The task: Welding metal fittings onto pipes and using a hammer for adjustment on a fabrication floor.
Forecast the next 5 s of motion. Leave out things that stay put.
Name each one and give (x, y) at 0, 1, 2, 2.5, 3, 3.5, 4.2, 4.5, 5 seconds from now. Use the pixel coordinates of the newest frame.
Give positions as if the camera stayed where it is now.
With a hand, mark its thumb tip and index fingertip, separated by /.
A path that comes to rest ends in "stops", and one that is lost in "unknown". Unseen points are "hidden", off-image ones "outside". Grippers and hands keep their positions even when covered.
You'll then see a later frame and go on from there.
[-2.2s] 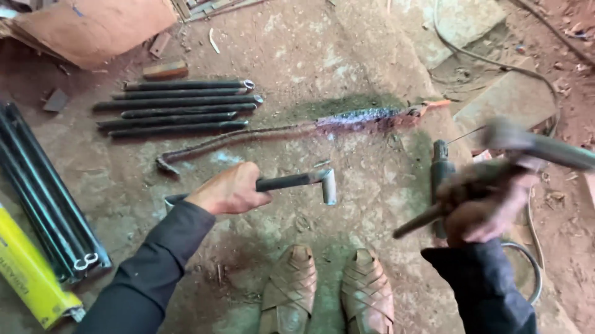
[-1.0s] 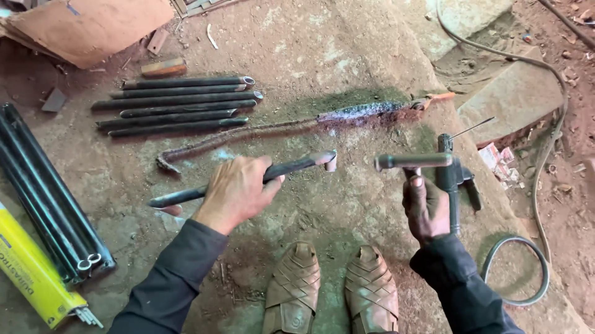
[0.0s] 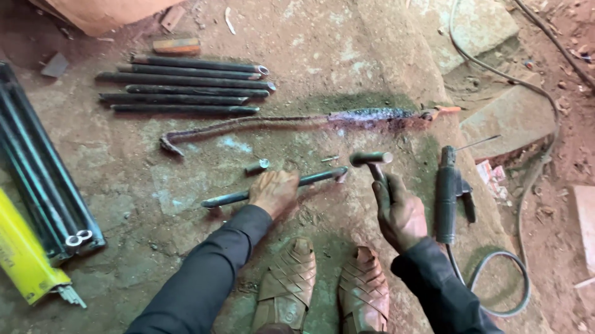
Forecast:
metal pipe with short end fittings: (275, 187) (281, 198) (278, 191) (278, 185) (318, 139) (332, 114) (327, 117) (326, 119) (327, 125)
metal hammer: (380, 181) (385, 189) (426, 182) (410, 189) (403, 212) (377, 229) (356, 239) (360, 236) (357, 246)
left hand: (290, 182)/(289, 185) (314, 196)/(296, 193) (305, 191)/(295, 184) (313, 191)/(285, 190) (319, 104)/(322, 125) (325, 93)/(338, 106) (317, 98)/(326, 92) (314, 104)/(330, 109) (316, 102)/(332, 108)
right hand: (375, 186)/(379, 179) (383, 184)/(383, 184) (420, 173)/(411, 186) (407, 185)/(397, 203) (399, 200)/(384, 210) (373, 222)/(367, 241) (352, 235)/(353, 234) (350, 238)/(359, 231) (359, 241)/(369, 244)

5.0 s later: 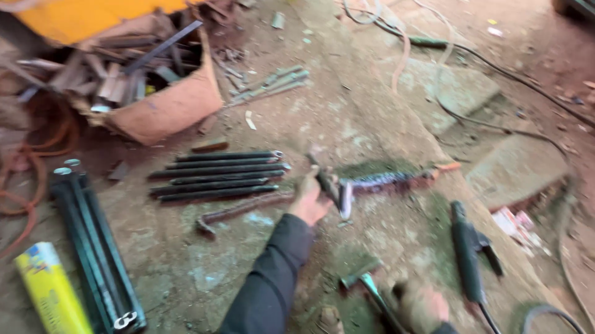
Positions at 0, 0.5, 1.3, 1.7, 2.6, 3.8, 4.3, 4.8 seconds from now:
metal pipe with short end fittings: (327, 186) (317, 218) (314, 214) stops
welding electrode holder with rod: (466, 249) (473, 255) (480, 215) (406, 193) (394, 192) (399, 190) (394, 186) (398, 185)
left hand: (315, 168)/(329, 171) (322, 209)/(323, 215) (326, 204)/(316, 213) (330, 195)/(321, 205) stops
right hand: (382, 292)/(395, 296) (469, 286)/(494, 272) (495, 224)/(478, 224) (392, 247)/(438, 198) (383, 249)/(422, 195) (389, 248)/(426, 195) (386, 246)/(419, 190) (388, 246)/(426, 192)

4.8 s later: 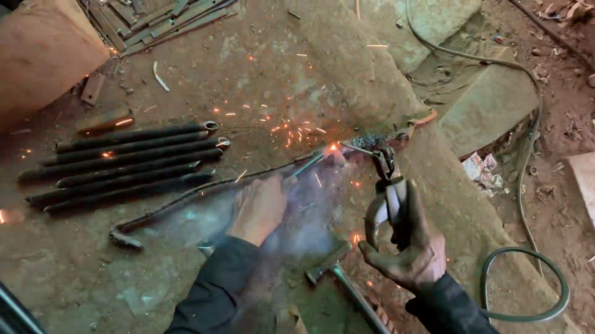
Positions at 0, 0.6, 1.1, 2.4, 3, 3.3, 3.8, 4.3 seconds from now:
welding electrode holder with rod: (393, 199) (388, 200) (393, 199) (411, 193) (390, 196) (390, 194) (369, 204) (405, 198)
right hand: (366, 248)/(417, 182) (363, 248)/(410, 180) (367, 245)/(416, 180) (384, 233)/(426, 179) (366, 244)/(410, 176) (366, 242)/(411, 176) (367, 243)/(390, 184) (380, 239)/(420, 186)

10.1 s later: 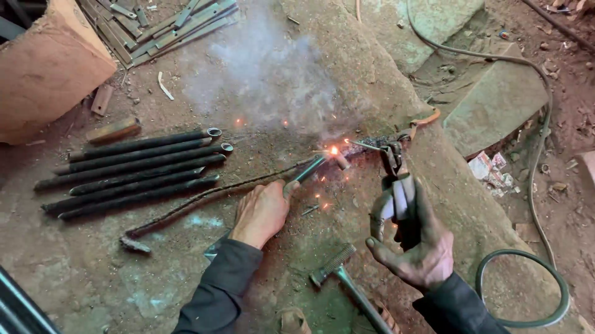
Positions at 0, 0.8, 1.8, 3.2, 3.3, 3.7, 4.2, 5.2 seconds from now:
welding electrode holder with rod: (402, 195) (386, 194) (393, 197) (385, 198) (385, 199) (402, 211) (392, 210) (387, 197)
right hand: (372, 244)/(420, 179) (363, 242)/(405, 176) (369, 243)/(412, 180) (366, 245)/(407, 182) (364, 246)/(406, 180) (411, 212)/(394, 200) (370, 235)/(397, 185) (364, 242)/(404, 182)

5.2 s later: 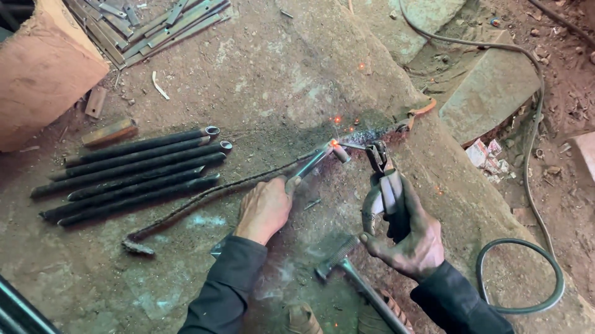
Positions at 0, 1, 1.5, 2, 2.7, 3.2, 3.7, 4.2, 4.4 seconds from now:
welding electrode holder with rod: (390, 192) (394, 191) (387, 191) (390, 190) (385, 188) (387, 187) (405, 180) (388, 186) (387, 185)
right hand: (367, 239)/(406, 176) (371, 236)/(412, 174) (368, 235)/(408, 174) (369, 236)/(412, 172) (365, 234)/(403, 171) (366, 234)/(405, 172) (380, 224)/(417, 171) (367, 232)/(408, 171) (366, 231)/(406, 170)

